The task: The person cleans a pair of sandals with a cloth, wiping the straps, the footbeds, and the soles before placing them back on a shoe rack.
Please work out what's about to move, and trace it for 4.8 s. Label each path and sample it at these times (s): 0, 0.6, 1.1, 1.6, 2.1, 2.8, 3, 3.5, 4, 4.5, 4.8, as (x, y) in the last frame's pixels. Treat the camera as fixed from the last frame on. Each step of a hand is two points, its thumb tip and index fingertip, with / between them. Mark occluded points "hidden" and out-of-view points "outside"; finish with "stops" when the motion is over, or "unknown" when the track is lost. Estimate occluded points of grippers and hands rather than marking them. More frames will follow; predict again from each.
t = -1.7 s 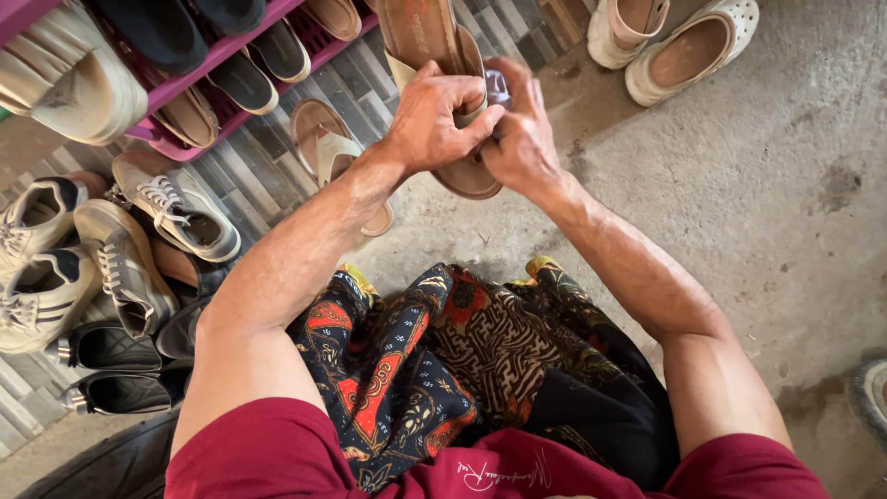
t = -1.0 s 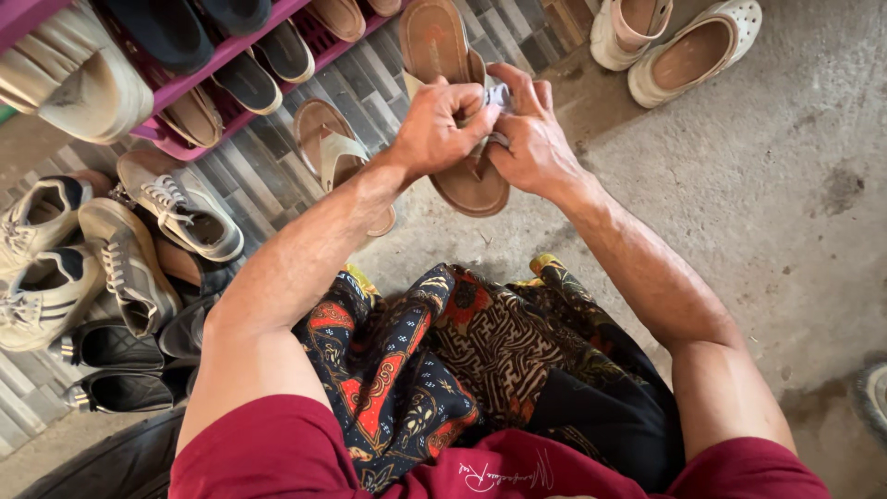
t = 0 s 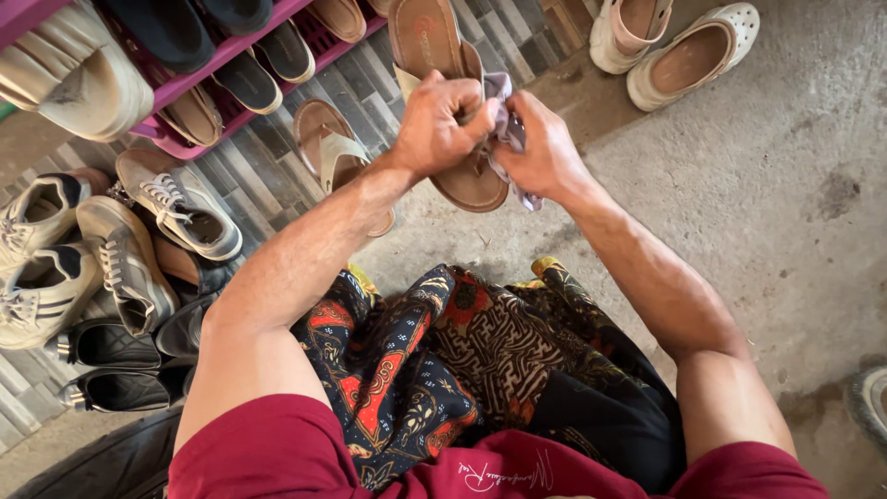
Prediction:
brown thong sandal with beige strap: (446, 97) (419, 92) (441, 105) (457, 126) (467, 133) (451, 107) (449, 70) (464, 81) (469, 71) (501, 80) (506, 92)
lavender cloth: (507, 132) (496, 144) (502, 134) (490, 76) (503, 70) (489, 76) (477, 107) (478, 43) (521, 76) (542, 52) (559, 61)
left hand: (495, 109)/(461, 124) (467, 79)/(436, 107) (485, 98)/(450, 116) (491, 124)/(491, 94) (493, 131)/(488, 111) (463, 103)/(471, 80) (447, 104)/(458, 30) (444, 58)/(472, 40) (442, 45)/(476, 25) (488, 60)/(510, 48) (462, 46)/(463, 25)
right hand: (490, 144)/(496, 114) (484, 147)/(500, 129) (491, 130)/(502, 110) (499, 112)/(488, 85) (512, 93)/(489, 70) (499, 126)/(486, 79) (491, 143)/(471, 111) (489, 101)/(479, 62) (554, 66)/(548, 36) (532, 93)/(559, 44) (553, 92)/(567, 36)

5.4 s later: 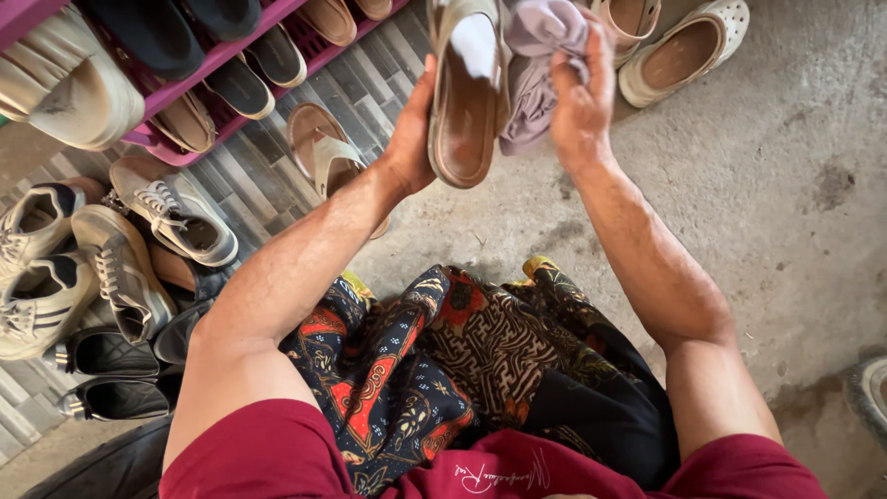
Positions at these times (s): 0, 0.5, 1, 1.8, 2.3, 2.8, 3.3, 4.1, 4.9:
brown thong sandal with beige strap: (467, 76) (447, 73) (482, 86) (457, 76) (452, 45) (456, 33) (445, 54) (460, 65) (487, 115)
lavender cloth: (541, 69) (458, 69) (480, 20) (478, 97) (486, 110) (481, 117) (516, 117) (559, 73) (563, 98)
left hand: (426, 58)/(485, 71) (418, 66)/(467, 68) (458, 98)/(467, 81) (437, 74)/(439, 50) (444, 55)/(398, 25) (443, 48)/(407, 18) (386, 43)/(455, 35) (409, 52)/(482, 61) (462, 197)/(449, 77)
right hand: (562, 58)/(576, 14) (461, 127)/(469, 79) (471, 88)/(483, 32) (464, 108)/(462, 72) (469, 133)/(486, 106) (481, 151)/(477, 129) (519, 125)/(515, 107) (547, 66)/(565, 16) (517, 81)/(514, 89)

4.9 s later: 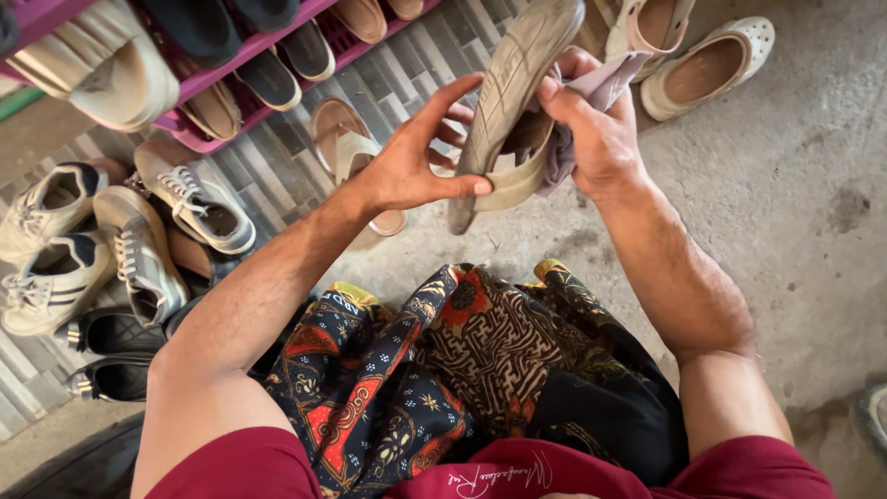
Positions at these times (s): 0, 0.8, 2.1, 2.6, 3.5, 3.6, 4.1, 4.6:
brown thong sandal with beige strap: (513, 114) (434, 135) (466, 140) (449, 143) (465, 137) (480, 193) stops
brown thong sandal with beige strap: (352, 155) (352, 155) (352, 155) (352, 155) (375, 148) (388, 133) (412, 120) (418, 114)
lavender cloth: (589, 100) (542, 128) (547, 138) (498, 140) (477, 164) (474, 171) (485, 142) (497, 140)
left hand: (483, 194)/(476, 75) (470, 196)/(453, 62) (478, 187)/(483, 94) (454, 179)/(430, 68) (380, 148)/(375, 101) (388, 140)/(382, 87) (411, 129)/(406, 46) (396, 144)/(410, 48)
right hand: (545, 81)/(541, 89) (495, 134)/(493, 128) (519, 130)/(511, 129) (471, 143)/(471, 134) (463, 143)/(467, 136) (455, 153)/(457, 125) (463, 103)/(459, 89) (479, 104)/(480, 93)

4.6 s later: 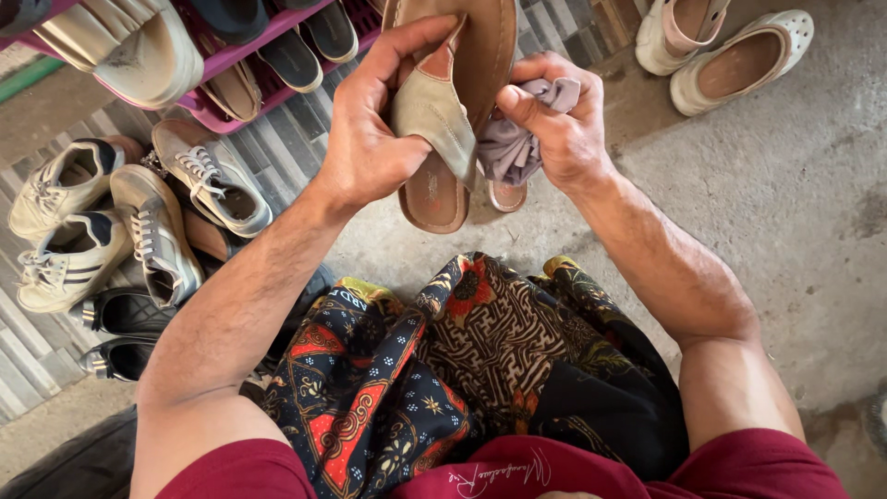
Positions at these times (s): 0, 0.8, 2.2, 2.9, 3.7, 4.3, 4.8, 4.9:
brown thong sandal with beige strap: (443, 104) (444, 106) (449, 100) (439, 90) (444, 92) (456, 59) (449, 60) (448, 60)
lavender cloth: (521, 133) (522, 127) (527, 130) (503, 127) (517, 160) (510, 121) (518, 117) (519, 117)
left hand: (420, 134)/(439, 36) (421, 113)/(434, 22) (438, 134)/(451, 31) (427, 84)/(424, 14) (450, 81)/(434, 21) (462, 83)/(455, 71) (445, 85)/(442, 56) (444, 85)/(441, 55)
right hand: (504, 95)/(505, 84) (502, 84)/(508, 61) (512, 86)/(517, 77) (461, 150)/(479, 69) (479, 147)/(467, 115) (480, 123)/(499, 68) stops

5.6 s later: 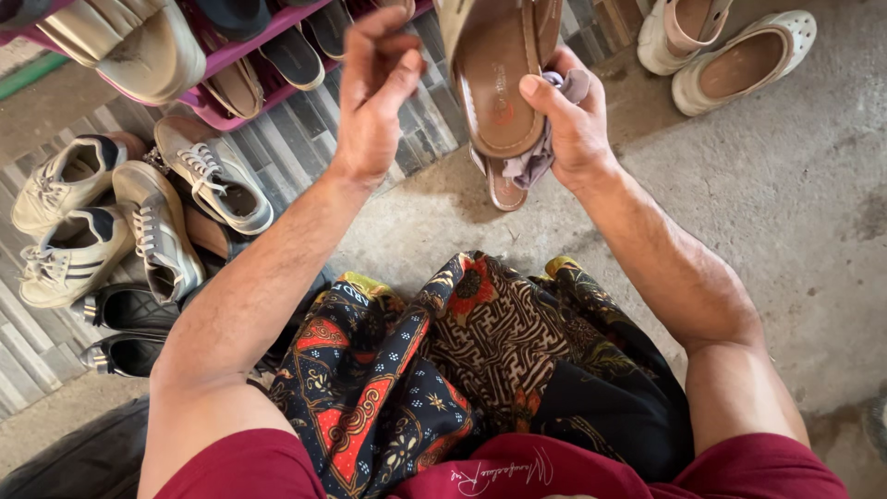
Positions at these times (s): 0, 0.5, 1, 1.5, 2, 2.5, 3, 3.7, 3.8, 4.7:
brown thong sandal with beige strap: (502, 55) (482, 62) (473, 59) (468, 71) (468, 75) (434, 54) (476, 89) (450, 90) (458, 102) (431, 127)
lavender cloth: (543, 139) (528, 150) (514, 136) (542, 65) (464, 64) (444, 141) (471, 5) (494, 190) (496, 188) (467, 166)
left hand: (419, 63)/(406, 16) (449, 94)/(450, 22) (455, 100)/(427, 26) (436, 105)/(457, 76) (434, 112)/(457, 86) (385, 73)/(422, 57) (448, 126)/(451, 68) (424, 120)/(429, 88) (433, 135)/(444, 108) (484, 201)/(455, 133)
right hand: (529, 83)/(522, 57) (501, 111)/(490, 88) (485, 94)/(489, 97) (550, 80)/(579, 8) (480, 115)/(466, 66) (464, 185)/(441, 139) (485, 118)/(486, 36) (480, 150)/(484, 142) (470, 137)/(470, 122) (473, 129)/(461, 127)

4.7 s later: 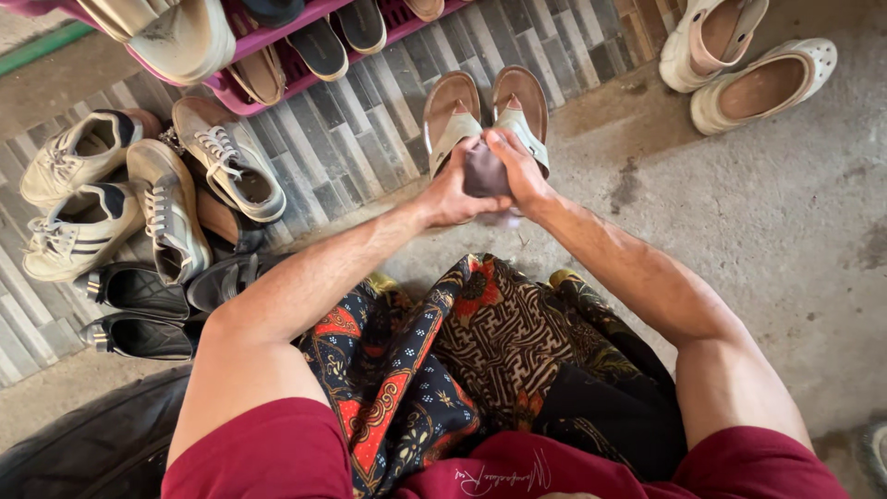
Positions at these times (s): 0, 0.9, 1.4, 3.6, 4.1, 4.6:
brown thong sandal with beige strap: (521, 132) (522, 135) (517, 136) outside outside outside
brown thong sandal with beige strap: (452, 132) (463, 145) (472, 147) outside outside outside
lavender cloth: (485, 173) (439, 202) (438, 219) outside outside outside
left hand: (500, 208)/(475, 139) (452, 195)/(455, 164) (456, 212)/(454, 169) outside outside outside
right hand: (494, 136)/(482, 134) (484, 166)/(508, 144) (496, 156)/(510, 151) outside outside outside

